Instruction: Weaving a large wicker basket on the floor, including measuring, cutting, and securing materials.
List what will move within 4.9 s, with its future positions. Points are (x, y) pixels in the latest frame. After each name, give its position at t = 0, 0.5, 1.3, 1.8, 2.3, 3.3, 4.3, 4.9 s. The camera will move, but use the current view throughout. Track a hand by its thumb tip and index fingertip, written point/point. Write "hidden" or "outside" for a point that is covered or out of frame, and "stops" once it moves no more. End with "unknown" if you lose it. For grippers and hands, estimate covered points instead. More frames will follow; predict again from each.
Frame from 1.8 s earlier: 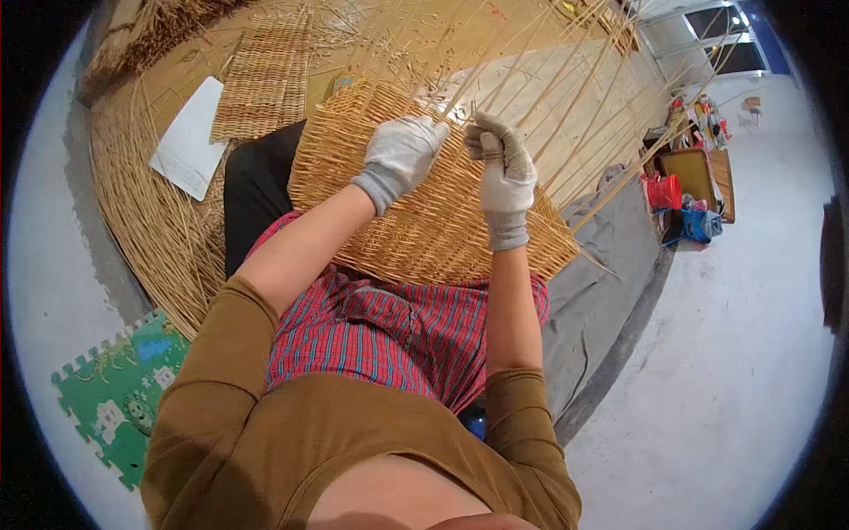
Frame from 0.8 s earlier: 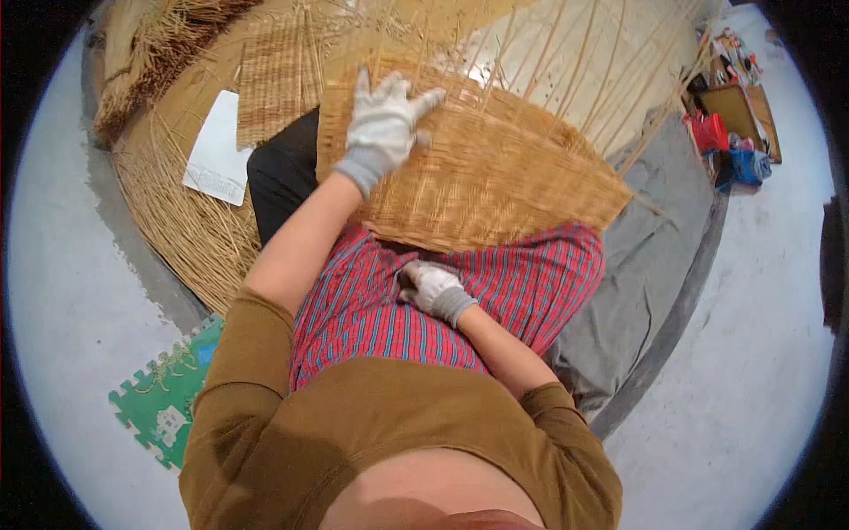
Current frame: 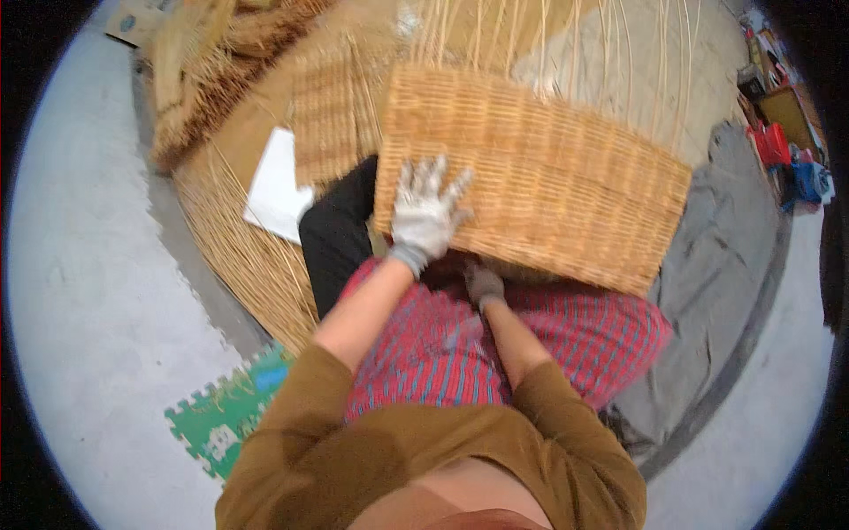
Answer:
blue and white tape measure: hidden hidden (442, 288) (445, 290) (450, 284) (515, 364) (441, 238) (456, 271)
red-handled pruning shears: hidden hidden hidden hidden hidden (593, 435) hidden (601, 362)
left hand: (468, 213)/(469, 173) (461, 231)/(463, 194) (458, 169)/(457, 148) (473, 130)/(466, 97) (475, 129)/(477, 94) (526, 405)/(552, 326) (434, 199)/(448, 204) (449, 234)/(454, 237)
right hand: (465, 269)/(468, 262) (465, 280)/(475, 269) (440, 290)/(448, 276) (439, 294)/(451, 280) (449, 283)/(460, 263) (496, 373)/(515, 346) (552, 376)/(556, 377) (627, 357)/(636, 339)

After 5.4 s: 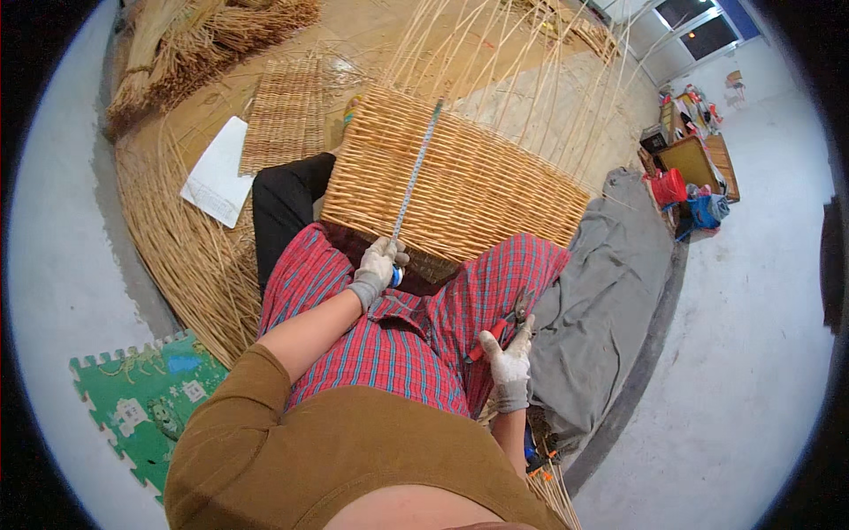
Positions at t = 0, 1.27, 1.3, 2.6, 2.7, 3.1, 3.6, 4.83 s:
large wicker basket: (454, 183) (454, 183) (454, 183) (449, 209) (450, 207) (449, 200) (449, 195) (446, 205)
blue and white tape measure: (395, 276) (403, 291) (404, 291) hidden hidden hidden hidden (387, 182)
red-handled pruning shears: (504, 325) (551, 312) (549, 314) (528, 278) (526, 255) (458, 196) (451, 191) (439, 192)
left hand: (394, 244)/(401, 248) (409, 258)/(414, 265) (410, 260)/(415, 267) (457, 187)/(457, 177) (465, 170)/(464, 162) (429, 158)/(424, 155) (438, 168)/(434, 161) (394, 141)/(389, 144)
right hand: (482, 335)/(536, 319) (538, 315)/(545, 305) (538, 315)/(545, 305) (502, 289)/(541, 265) (500, 277)/(539, 249) (459, 228)/(491, 188) (447, 225)/(481, 187) (442, 224)/(471, 188)

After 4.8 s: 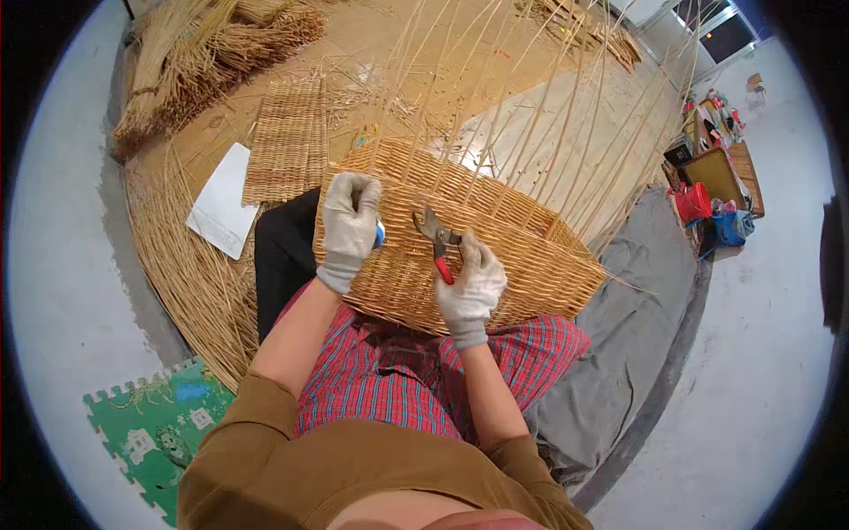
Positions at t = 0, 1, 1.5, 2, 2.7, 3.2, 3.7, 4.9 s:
large wicker basket: (451, 238) (451, 238) (455, 255) (449, 235) (438, 242) (438, 242) (438, 242) (440, 218)
blue and white tape measure: (378, 235) (338, 252) (323, 259) (314, 212) (364, 395) (415, 311) (464, 229) (418, 339)
red-handled pruning shears: (438, 241) (466, 291) (573, 300) (562, 297) (379, 348) (499, 277) (505, 198) (564, 271)
left hand: (384, 188)/(380, 192) (416, 243)/(422, 211) (338, 222)/(324, 202) (325, 174)/(320, 161) (400, 385)/(402, 320) (420, 312)/(424, 298) (482, 189)/(482, 187) (427, 305)/(432, 300)
right hand: (443, 273)/(473, 236) (443, 308)/(445, 297) (564, 286)/(570, 285) (550, 290)/(552, 291) (376, 368)/(377, 359) (467, 295)/(465, 288) (494, 223)/(511, 209) (557, 262)/(550, 266)

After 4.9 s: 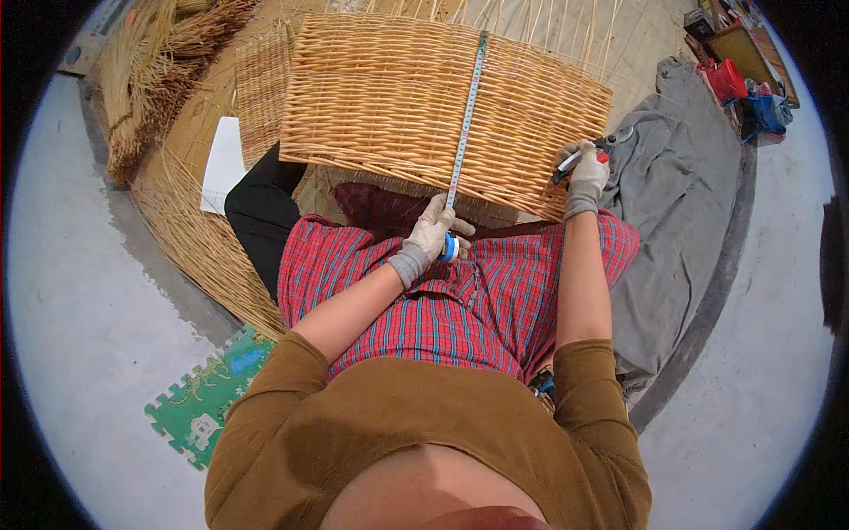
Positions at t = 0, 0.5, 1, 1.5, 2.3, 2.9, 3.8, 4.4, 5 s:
large wicker basket: (440, 113) (443, 111) (444, 121) (443, 117) (443, 126) (435, 145) (433, 157) stops
blue and white tape measure: (450, 248) (467, 256) (467, 257) (475, 259) (494, 263) (476, 271) hidden hidden hidden
red-handled pruning shears: (597, 148) (595, 157) (591, 162) (592, 165) (586, 169) (583, 204) (585, 123) (565, 127) (601, 160)
left hand: (451, 209)/(457, 203) (471, 217)/(479, 224) (476, 222)/(477, 216) (482, 223)/(489, 231) (501, 227)/(504, 226) (494, 239)/(501, 251) (457, 113)/(462, 101) (504, 137)/(511, 120) (532, 138)/(519, 132)
right hand: (587, 139)/(580, 144) (581, 147)/(580, 151) (581, 150)/(580, 153) (581, 153)/(580, 157) (579, 156)/(579, 159) (570, 192)/(583, 196) (600, 142)/(617, 110) (591, 124)/(583, 109) (631, 166)/(623, 141)

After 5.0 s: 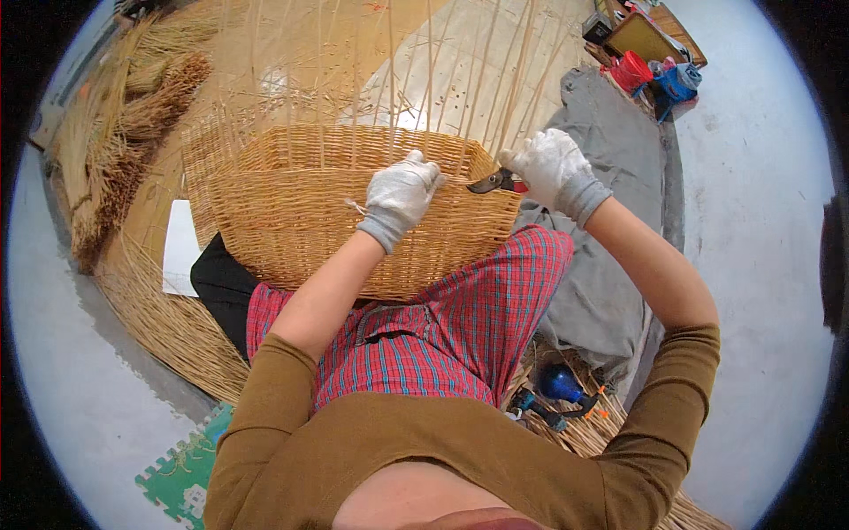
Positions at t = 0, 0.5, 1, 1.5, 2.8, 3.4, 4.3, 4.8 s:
blue and white tape measure: hidden hidden hidden hidden (404, 341) (456, 296) (559, 198) (546, 188)
red-handled pruning shears: (500, 182) (518, 170) (538, 173) (557, 176) hidden (570, 286) stops
left hand: (441, 180)/(429, 177) (436, 193)/(436, 177) (459, 205)/(470, 187) (468, 212)/(492, 184) (434, 303)/(434, 297) (428, 248)/(428, 224) (206, 165)/(211, 174) (212, 170)/(208, 180)
right hand: (530, 179)/(519, 160) (535, 155)/(529, 146) (553, 164)/(543, 149) (568, 177)/(562, 156) (530, 292)/(537, 291) (433, 254)/(411, 240) (567, 191)/(571, 185) (543, 185)/(550, 184)

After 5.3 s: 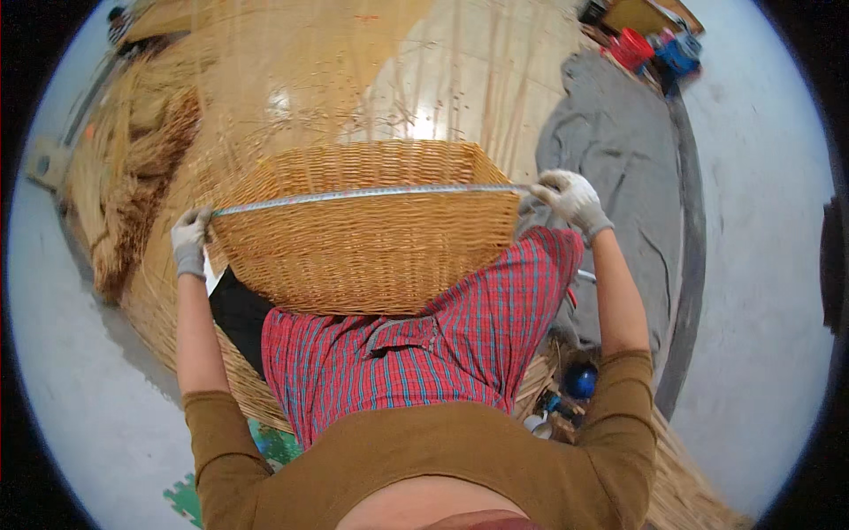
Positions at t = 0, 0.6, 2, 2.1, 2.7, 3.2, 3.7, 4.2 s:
large wicker basket: (369, 228) (369, 228) (367, 228) (366, 228) (399, 191) (524, 133) (539, 146) (539, 146)
blue and white tape measure: (547, 188) (546, 193) hidden hidden hidden hidden hidden (526, 337)
red-handled pruning shears: (578, 282) (578, 282) (578, 282) (578, 282) (578, 282) (578, 282) (568, 281) (559, 280)
left hand: (207, 207)/(206, 213) (202, 207)/(202, 213) (236, 253)/(225, 252) (237, 253)/(225, 252) (248, 165)/(243, 151) (501, 217)/(517, 190) (372, 315)/(377, 308) (458, 337)/(466, 337)
right hand: (534, 189)/(542, 187) (528, 193)/(534, 191) (572, 239)/(574, 229) (572, 220)/(578, 206) (497, 249)/(512, 230) (536, 223)/(545, 224) (585, 251)/(586, 250) (549, 295)/(548, 294)

